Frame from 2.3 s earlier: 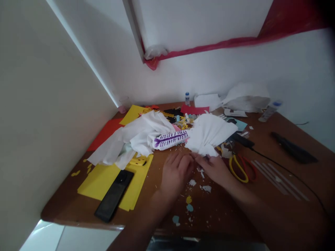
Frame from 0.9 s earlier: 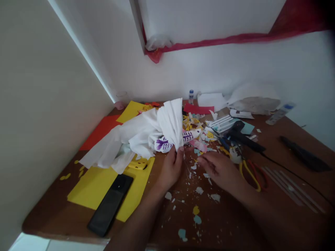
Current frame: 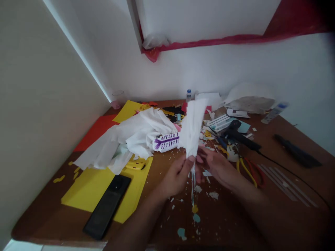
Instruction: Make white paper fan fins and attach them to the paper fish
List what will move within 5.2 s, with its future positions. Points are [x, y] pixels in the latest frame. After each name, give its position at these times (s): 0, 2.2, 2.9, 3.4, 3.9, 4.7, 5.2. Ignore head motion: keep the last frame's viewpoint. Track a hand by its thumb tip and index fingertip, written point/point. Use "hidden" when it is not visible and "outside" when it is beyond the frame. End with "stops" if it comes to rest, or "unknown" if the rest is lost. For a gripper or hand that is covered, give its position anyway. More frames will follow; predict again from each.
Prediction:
white pleated paper fan: [194, 129] [178, 128] [202, 134] [200, 134] [194, 132] stops
yellow and red handled scissors: [244, 166] [244, 166] [244, 166] [244, 166] [244, 166] [258, 163] [270, 160]
left hand: [194, 156]/[206, 163] [189, 150]/[192, 159] [198, 160]/[206, 172] [199, 159]/[204, 173] [193, 153]/[196, 164] [193, 154]/[192, 161] [192, 156]/[190, 161]

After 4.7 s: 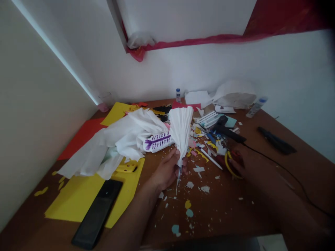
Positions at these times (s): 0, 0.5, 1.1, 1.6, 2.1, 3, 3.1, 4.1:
white pleated paper fan: [181, 130] [183, 130] [195, 140] [189, 151] [188, 147] [187, 148] [189, 151] [182, 148]
yellow and red handled scissors: [244, 154] [252, 151] [210, 137] [209, 144] [205, 146] [210, 144] [207, 146] [202, 161]
left hand: [182, 152]/[182, 158] [181, 154]/[180, 159] [181, 156]/[180, 158] [186, 166]/[183, 153] [180, 159]/[184, 150] [184, 158]/[186, 163] [187, 161]/[188, 166] [184, 146]/[185, 154]

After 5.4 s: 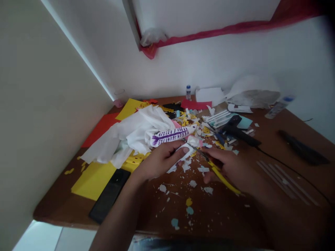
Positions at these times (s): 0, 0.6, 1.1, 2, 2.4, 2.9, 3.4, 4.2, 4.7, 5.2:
white pleated paper fan: [182, 153] [188, 159] [187, 160] [185, 167] [183, 159] [182, 167] [176, 164] [180, 160] [200, 146] [204, 145]
yellow and red handled scissors: [213, 165] [216, 168] [216, 165] [214, 150] [212, 150] [210, 151] [207, 154] [205, 166] stops
left hand: [188, 150]/[183, 161] [192, 159]/[186, 166] [192, 159]/[186, 166] [197, 151]/[196, 149] [189, 148]/[187, 147] [188, 150]/[192, 147] [187, 150]/[186, 139] [187, 148]/[183, 134] [190, 153]/[194, 158] [199, 162]/[201, 157]
right hand: [201, 175]/[198, 161] [209, 188]/[199, 155] [207, 182]/[202, 160] [198, 154]/[202, 143] [198, 154]/[202, 145] [197, 154]/[201, 144] [209, 158]/[208, 147] [180, 162]/[183, 163] [202, 146]/[200, 143] [210, 144]/[205, 142]

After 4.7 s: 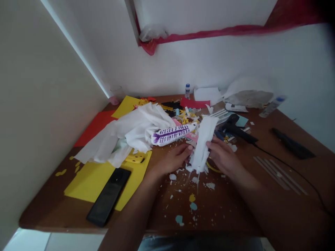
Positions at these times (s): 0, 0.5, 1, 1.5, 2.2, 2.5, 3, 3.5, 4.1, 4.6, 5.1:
white pleated paper fan: [203, 143] [207, 142] [199, 130] [199, 132] [200, 131] [214, 140] [204, 154] [186, 139] [189, 150] [186, 149] [187, 147]
yellow and red handled scissors: [214, 165] [214, 165] [214, 165] [214, 165] [214, 165] [214, 165] [214, 165] [212, 156] [211, 154] [223, 143] [221, 155]
left hand: [193, 149]/[196, 155] [204, 158]/[204, 154] [194, 146]/[192, 143] [196, 145]/[195, 145] [202, 151]/[197, 144] [207, 162]/[206, 167] [201, 161]/[201, 170] [180, 144]/[183, 142] [180, 149]/[190, 146] [188, 147]/[186, 152] [190, 147]/[188, 150]
right hand: [205, 142]/[202, 140] [213, 140]/[207, 139] [204, 140]/[203, 137] [206, 139]/[205, 136] [205, 142]/[204, 137] [205, 148]/[203, 150] [210, 142]/[209, 152] [208, 157]/[211, 153] [215, 157]/[214, 151] [222, 155]/[215, 142] [225, 174]/[215, 151]

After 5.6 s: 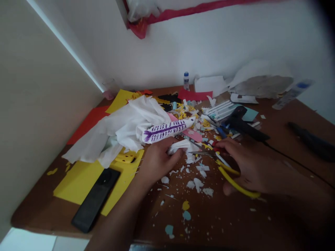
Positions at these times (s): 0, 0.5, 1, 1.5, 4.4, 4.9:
white pleated paper fan: [180, 147] [183, 149] [185, 151] [184, 151] [188, 182] [189, 186]
yellow and red handled scissors: [221, 162] [221, 163] [220, 163] [221, 165] [236, 189] [236, 190]
left hand: [182, 150]/[180, 150] [184, 153]/[186, 153] [183, 158]/[188, 157] [184, 155]/[180, 162] [177, 187]/[191, 177] [180, 190]/[192, 180]
right hand: [223, 187]/[214, 146] [222, 188]/[213, 149] [223, 181]/[213, 154] [223, 182]/[217, 163] [247, 203]/[241, 188] [246, 196]/[243, 192]

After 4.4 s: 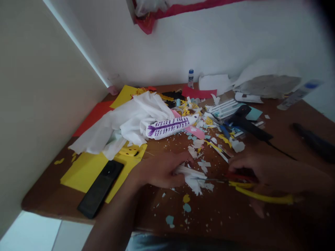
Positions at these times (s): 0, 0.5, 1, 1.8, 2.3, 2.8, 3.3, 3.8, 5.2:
white pleated paper fan: [189, 175] [190, 179] [188, 155] [196, 156] [134, 122] [161, 137] [186, 123] [189, 118] [194, 114]
yellow and red handled scissors: [237, 183] [236, 184] [231, 176] [220, 160] stops
left hand: [179, 179]/[192, 170] [181, 182]/[193, 174] [186, 161]/[189, 156] [194, 159]/[194, 163] [137, 121]/[142, 130] [149, 121]/[154, 126] [190, 139]/[193, 133] [188, 137]/[193, 135] [198, 148]/[200, 148]

